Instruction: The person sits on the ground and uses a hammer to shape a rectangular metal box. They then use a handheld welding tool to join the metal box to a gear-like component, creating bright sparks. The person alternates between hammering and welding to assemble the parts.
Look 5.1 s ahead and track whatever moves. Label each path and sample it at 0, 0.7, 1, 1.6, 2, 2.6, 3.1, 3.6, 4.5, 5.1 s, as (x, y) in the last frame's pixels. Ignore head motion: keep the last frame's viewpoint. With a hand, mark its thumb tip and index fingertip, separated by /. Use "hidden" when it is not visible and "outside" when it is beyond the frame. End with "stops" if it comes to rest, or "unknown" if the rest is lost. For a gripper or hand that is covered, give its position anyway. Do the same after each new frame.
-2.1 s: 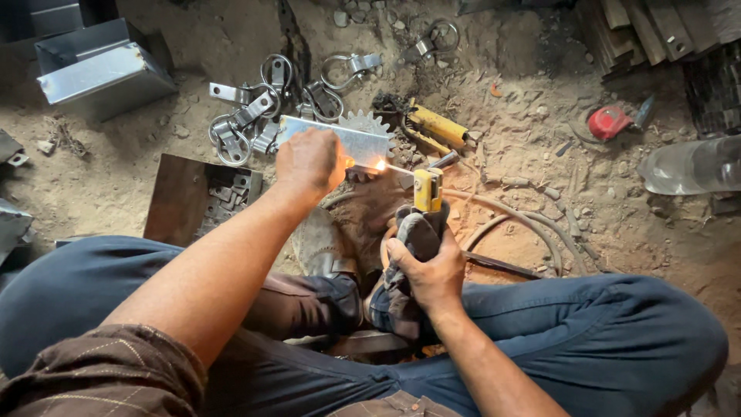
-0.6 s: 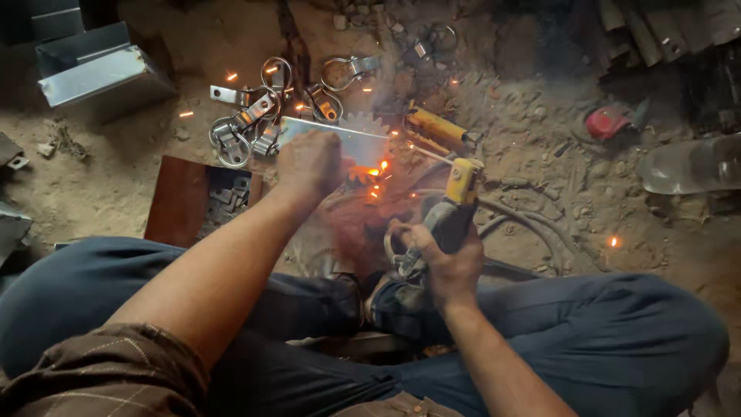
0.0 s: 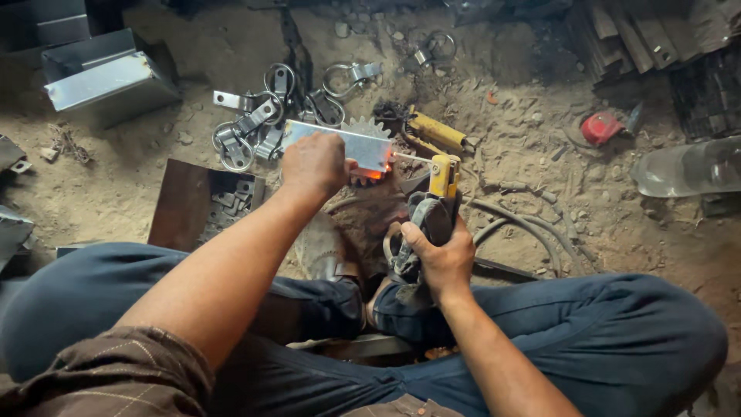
yellow welding electrode holder with cloth-wrapped grip: (437, 208) (435, 209) (435, 209) (455, 196) (442, 193) (443, 195) (457, 189) (446, 192) (441, 217) (474, 205)
left hand: (353, 167)/(334, 160) (350, 144)/(326, 138) (352, 142)/(325, 138) (354, 137)/(324, 128) (360, 133)/(335, 129) (332, 125)/(326, 116) (358, 130)/(334, 125) (359, 134)/(333, 132) (359, 127)/(334, 125) (359, 126)/(330, 114)
right hand: (406, 225)/(425, 213) (404, 224)/(425, 213) (405, 224)/(425, 215) (421, 210)/(438, 198) (411, 210)/(429, 203) (414, 215)/(430, 207) (424, 205)/(441, 195) (413, 210)/(432, 199) (412, 237)/(428, 232) (436, 225)/(457, 208)

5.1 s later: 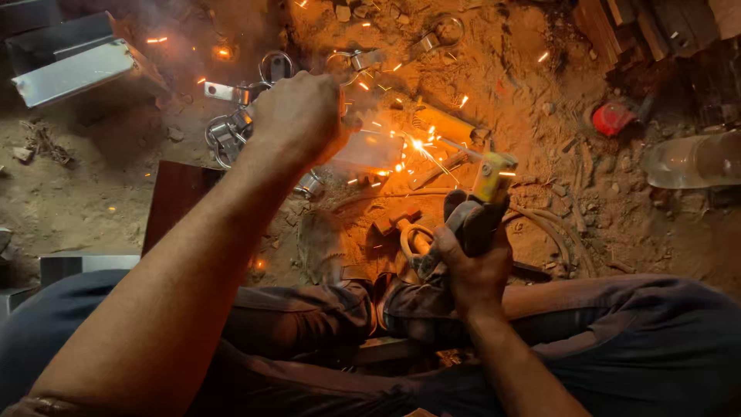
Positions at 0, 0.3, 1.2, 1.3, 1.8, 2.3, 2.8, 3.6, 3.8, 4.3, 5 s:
rectangular sheet metal box: (357, 148) (360, 149) (356, 151) (356, 140) (341, 158) (330, 151) (351, 155) (372, 138) (365, 137) (339, 128) (343, 130)
yellow welding electrode holder with cloth-wrapped grip: (479, 208) (473, 203) (482, 208) (482, 210) (486, 262) (491, 269) (520, 247) (529, 170) (518, 179) stops
wooden-handled hammer: (404, 228) (404, 228) (404, 228) (404, 228) (404, 228) (404, 228) (404, 228) (404, 228) (404, 228) (404, 237) (659, 171)
left hand: (356, 126)/(325, 113) (354, 137)/(336, 127) (339, 157)/(344, 146) (342, 149)/(341, 136) (324, 126)/(329, 133) (337, 180)/(338, 184) (335, 146)/(340, 146) (349, 144)/(367, 132) (346, 138)/(361, 124) (340, 162)/(332, 158) (347, 169)/(339, 169)
right hand: (439, 230)/(461, 211) (433, 225)/(446, 213) (436, 224)/(448, 214) (437, 226)/(450, 215) (445, 244)/(464, 231) (448, 235)/(463, 224) (482, 217)/(492, 201) (541, 157)/(535, 161) (531, 148)/(546, 146) (409, 252)/(420, 242) (688, 159)/(580, 166)

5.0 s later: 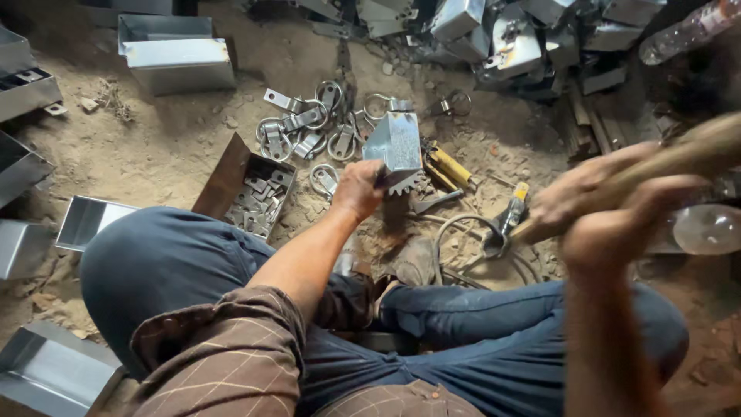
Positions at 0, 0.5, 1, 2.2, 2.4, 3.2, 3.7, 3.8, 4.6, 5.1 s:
rectangular sheet metal box: (394, 147) (395, 144) (396, 143) (404, 156) (379, 185) (374, 178) (375, 182) (376, 180) (380, 159) (376, 159)
wooden-handled hammer: (648, 174) (473, 188) (507, 161) (468, 207) (482, 203) (456, 192) (444, 195) (453, 197) (465, 195) (438, 207)
left hand: (388, 179)/(382, 177) (389, 179)/(382, 176) (394, 178)/(385, 178) (399, 163)/(399, 156) (390, 178)/(384, 169) (379, 177)/(373, 162) (382, 178)/(374, 164) (383, 179)/(378, 163) (387, 195)/(405, 137) (390, 167)/(403, 136)
right hand: (656, 185)/(591, 189) (473, 196)/(461, 222) (509, 187)/(489, 209) (454, 209)/(446, 237) (460, 205)/(449, 230) (443, 213)/(435, 242) (433, 198)/(430, 215) (440, 198)/(432, 224) (455, 198)/(444, 223) (431, 218)/(439, 235)

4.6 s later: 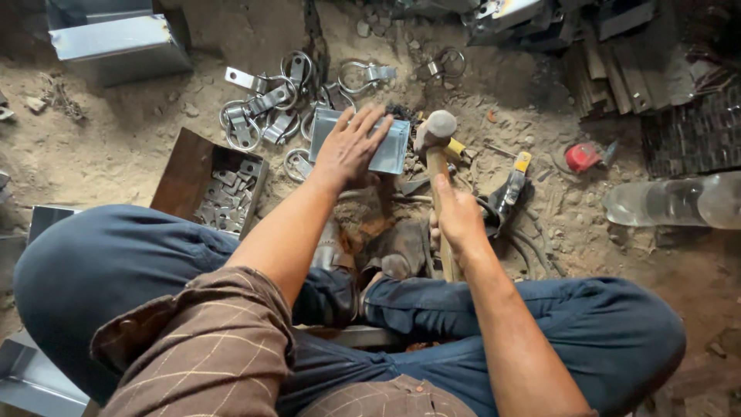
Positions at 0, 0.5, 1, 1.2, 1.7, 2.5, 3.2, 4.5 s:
rectangular sheet metal box: (362, 141) (359, 142) (364, 142) (364, 139) (367, 165) (366, 166) (365, 169) (385, 131)
wooden-handled hammer: (439, 171) (417, 188) (456, 169) (453, 168) (469, 170) (443, 173) (467, 196) (450, 174)
left hand: (373, 178)/(386, 116) (375, 149)/(385, 116) (372, 163)/(385, 152) (362, 151)/(356, 154) (369, 158)/(365, 148) (370, 160)/(367, 149) (368, 161)/(369, 154) (389, 171)/(374, 168)
right hand: (441, 177)/(432, 203) (417, 198)/(427, 215) (458, 175)/(443, 190) (458, 173)/(443, 194) (480, 191)/(447, 213) (449, 190)/(433, 213) (456, 193)/(449, 216) (445, 192)/(439, 220)

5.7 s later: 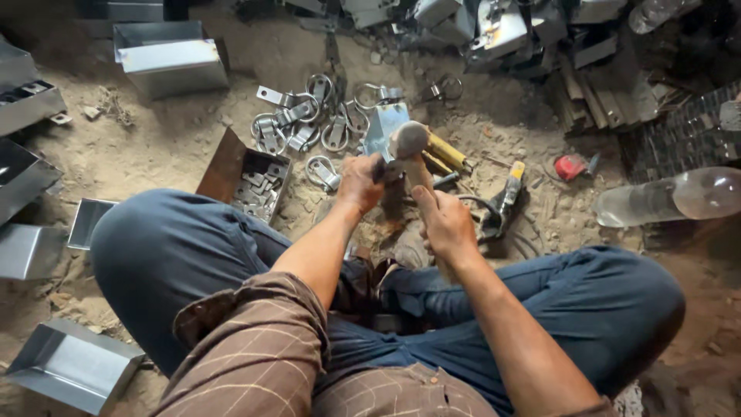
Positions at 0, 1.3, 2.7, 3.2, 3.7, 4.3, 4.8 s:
rectangular sheet metal box: (386, 134) (391, 135) (384, 137) (399, 139) (372, 160) (363, 162) (358, 167)
wooden-handled hammer: (420, 181) (445, 173) (416, 165) (460, 178) (459, 170) (436, 183) (431, 175)
left hand: (390, 172)/(379, 166) (383, 171)/(378, 163) (382, 173)/(380, 158) (391, 161)/(388, 156) (380, 155)/(382, 143) (363, 157)/(363, 150) (366, 162)/(366, 152)
right hand: (417, 186)/(421, 213) (446, 176)/(441, 207) (414, 172)/(416, 196) (457, 177)/(449, 207) (455, 176)/(443, 203) (431, 188)/(427, 215) (428, 178)/(427, 205)

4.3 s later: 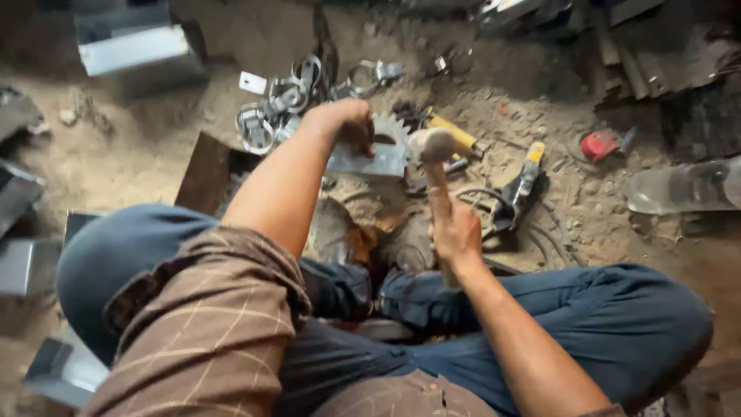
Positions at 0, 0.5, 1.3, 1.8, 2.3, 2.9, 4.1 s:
rectangular sheet metal box: (368, 155) (364, 161) (366, 136) (364, 138) (364, 142) (368, 148) (368, 148)
yellow welding electrode holder with cloth-wrapped grip: (524, 184) (524, 184) (524, 184) (524, 184) (535, 182) (520, 193) (466, 157)
wooden-handled hammer: (438, 188) (433, 178) (405, 237) (406, 258) stops
left hand: (362, 156)/(364, 147) (366, 162)/(366, 150) (375, 167)/(375, 169) (387, 172)/(393, 140) (380, 169)/(395, 101) (392, 171)/(410, 95) (465, 175)/(456, 167)
right hand: (432, 193)/(430, 221) (430, 182)/(431, 209) (403, 256)/(414, 245) (518, 129)/(533, 130) (538, 167)/(539, 182) (525, 175)/(527, 186) (502, 161)/(483, 163)

